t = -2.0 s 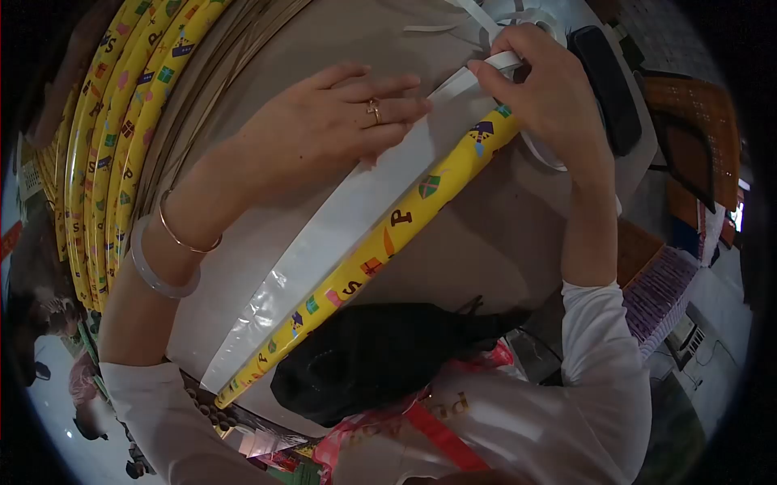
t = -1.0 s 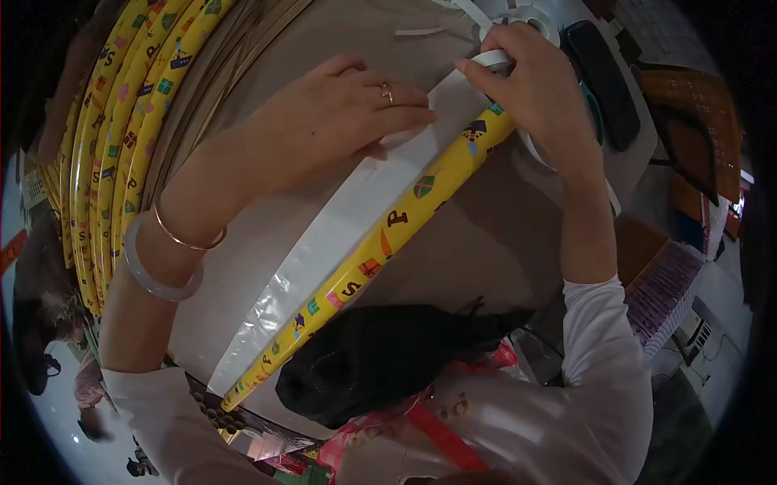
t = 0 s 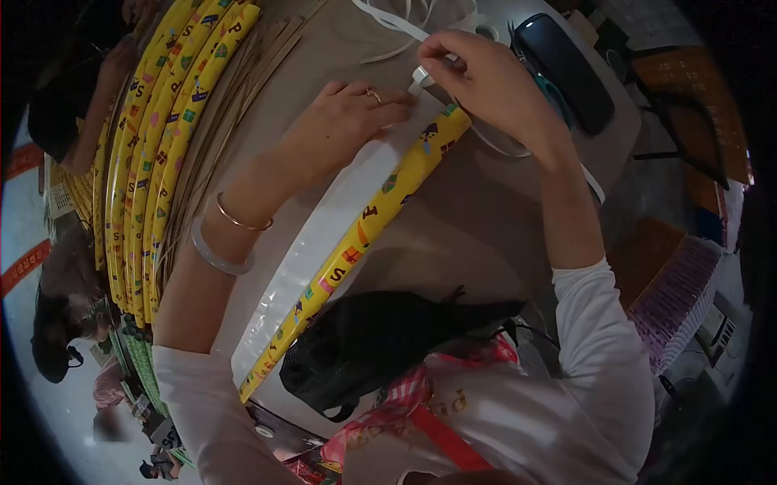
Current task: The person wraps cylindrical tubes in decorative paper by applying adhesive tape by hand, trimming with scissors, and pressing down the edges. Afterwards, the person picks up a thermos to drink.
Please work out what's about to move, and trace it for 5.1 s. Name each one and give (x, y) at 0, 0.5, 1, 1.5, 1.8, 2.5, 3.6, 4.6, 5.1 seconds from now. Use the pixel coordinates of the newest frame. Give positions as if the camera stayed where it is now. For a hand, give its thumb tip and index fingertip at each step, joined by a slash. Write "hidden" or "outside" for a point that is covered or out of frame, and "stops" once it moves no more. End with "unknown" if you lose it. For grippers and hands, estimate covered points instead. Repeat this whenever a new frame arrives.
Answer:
yellow patterned paper-wrapped tube: (354, 236) (349, 225) (346, 227) (344, 236) (344, 232) (343, 242) (336, 251) (330, 256) (326, 249)
teal-handled scissors: (548, 92) (548, 92) (548, 92) (548, 92) (518, 109) (538, 216) (490, 112) (507, 125) (540, 175)
tangle of white tape backing strips: (398, 24) (398, 24) (440, 25) (445, 31) stops
right hand: (426, 64)/(427, 53) (535, 102)/(541, 90) (520, 63)/(507, 57) (538, 112)/(544, 91) (517, 122)/(538, 84) (542, 214)/(540, 154) (504, 118)/(484, 88) (516, 139)/(498, 107) (551, 192)/(535, 141)

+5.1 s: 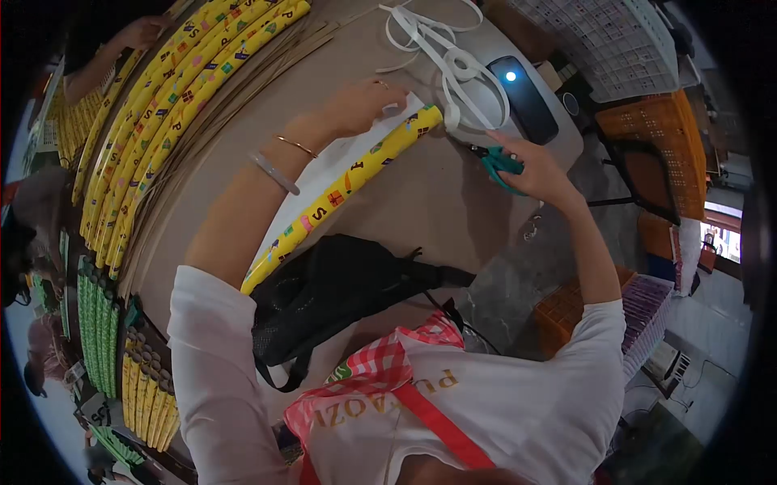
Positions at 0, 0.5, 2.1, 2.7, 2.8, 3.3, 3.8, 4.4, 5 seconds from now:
yellow patterned paper-wrapped tube: (297, 226) (260, 198) (260, 198) (260, 198) (260, 198) (260, 198) (260, 198) (260, 198) (283, 215)
teal-handled scissors: (492, 159) (486, 188) (479, 189) (479, 189) (479, 189) (479, 189) (479, 189) (479, 189) (496, 176)
tangle of white tape backing strips: (442, 55) (442, 55) (586, 256) hidden hidden hidden hidden hidden hidden
left hand: (380, 115)/(404, 102) (413, 179)/(407, 167) (339, 352)/(340, 340) (306, 332)/(306, 322) (303, 341)/(304, 329) (275, 353)/(274, 339) (242, 385)/(237, 377) (233, 385)/(226, 381) (215, 355)/(204, 347)
right hand: (500, 174)/(489, 136) (493, 205)/(493, 176) (585, 261)/(581, 260) (455, 137)/(453, 140) (455, 128)/(454, 133) (455, 229)/(451, 239) (460, 243)/(459, 242) (516, 219)/(519, 219) (503, 185)/(510, 165)

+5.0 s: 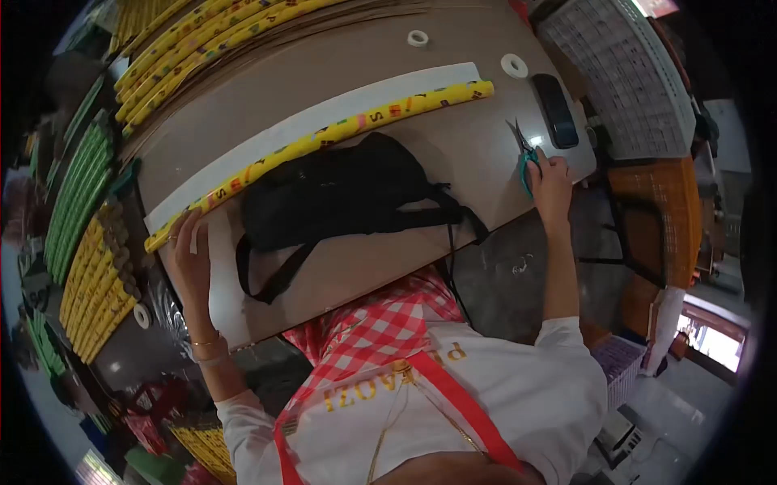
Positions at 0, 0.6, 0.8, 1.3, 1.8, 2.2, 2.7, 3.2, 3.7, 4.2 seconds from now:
yellow patterned paper-wrapped tube: (322, 137) (310, 141) (306, 138) (311, 146) (305, 149) (300, 152) (290, 157) (231, 198) (238, 183) (257, 163)
teal-handled scissors: (527, 155) (536, 136) stops
left hand: (203, 225)/(197, 209) (204, 216)/(195, 193) (208, 209)/(200, 193) (217, 218)/(208, 200) (219, 219)/(209, 200) (219, 218)/(209, 199) (219, 218)/(205, 195) (136, 240)/(137, 238) (156, 230)/(156, 228) (156, 229)/(158, 228)
right hand: (532, 163)/(539, 150) (443, 111)/(435, 87) (441, 101)/(433, 80) (446, 101)/(435, 79) (343, 101)/(347, 95) (340, 100)/(348, 92) (338, 105)/(349, 89) (201, 167)/(204, 156) (160, 225)/(162, 216) (155, 215)/(157, 207)

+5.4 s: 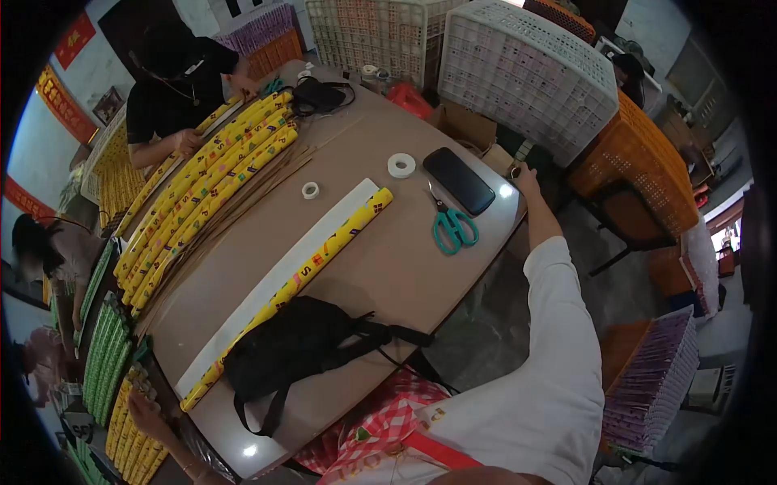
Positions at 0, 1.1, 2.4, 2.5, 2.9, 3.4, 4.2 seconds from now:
black thermos body: (516, 173) outside outside outside outside outside hidden
dark metal thermos lid: (523, 153) outside outside outside (208, 393) (266, 278) (273, 249)
left hand: (132, 396)/(134, 392) outside/(243, 462) outside/(223, 475) outside/(221, 478) outside outside unknown
right hand: (505, 177)/(518, 165) outside outside outside (224, 419)/(188, 362) (263, 292)/(260, 244) (268, 265)/(265, 216)

